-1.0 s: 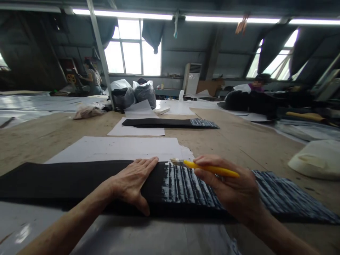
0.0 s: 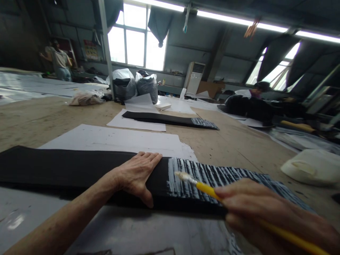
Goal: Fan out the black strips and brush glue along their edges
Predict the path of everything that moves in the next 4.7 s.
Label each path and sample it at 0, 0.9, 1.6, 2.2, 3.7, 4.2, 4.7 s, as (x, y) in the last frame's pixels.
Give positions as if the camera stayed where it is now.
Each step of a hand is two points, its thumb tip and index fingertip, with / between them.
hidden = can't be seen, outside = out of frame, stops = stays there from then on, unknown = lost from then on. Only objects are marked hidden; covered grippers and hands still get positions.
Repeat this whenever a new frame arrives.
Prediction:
yellow-handled paintbrush: (219, 196) (215, 191) (194, 161) (195, 150) (224, 216) (233, 200) (247, 225)
left hand: (153, 208)/(162, 156) (163, 200)/(163, 155) (165, 196)/(164, 156) stops
right hand: (219, 198)/(216, 192) (225, 219)/(222, 212) (192, 164)/(192, 162) (193, 144)/(195, 145) (239, 250)/(235, 245) (236, 214)/(235, 208) (252, 235)/(258, 223)

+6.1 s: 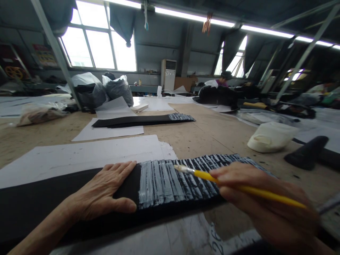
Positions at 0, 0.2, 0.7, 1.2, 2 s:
yellow-handled paintbrush: (217, 180) (187, 170) (194, 169) (198, 167) (206, 163)
right hand: (219, 186)/(218, 181) (187, 175)/(184, 174) (193, 172)/(193, 172) unknown

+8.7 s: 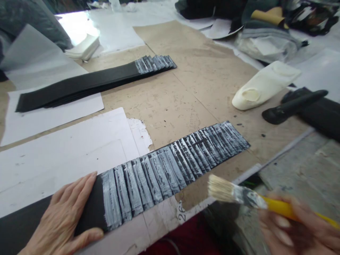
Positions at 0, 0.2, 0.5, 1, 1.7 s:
yellow-handled paintbrush: (274, 205) (229, 223) (179, 231) (164, 224) (152, 231)
left hand: (101, 231)/(94, 179) (96, 220)/(94, 178) (92, 206)/(94, 176) stops
right hand: (272, 207)/(276, 203) (230, 202)/(230, 203) (190, 205)/(185, 201) (180, 202)/(177, 197) (166, 201)/(166, 211)

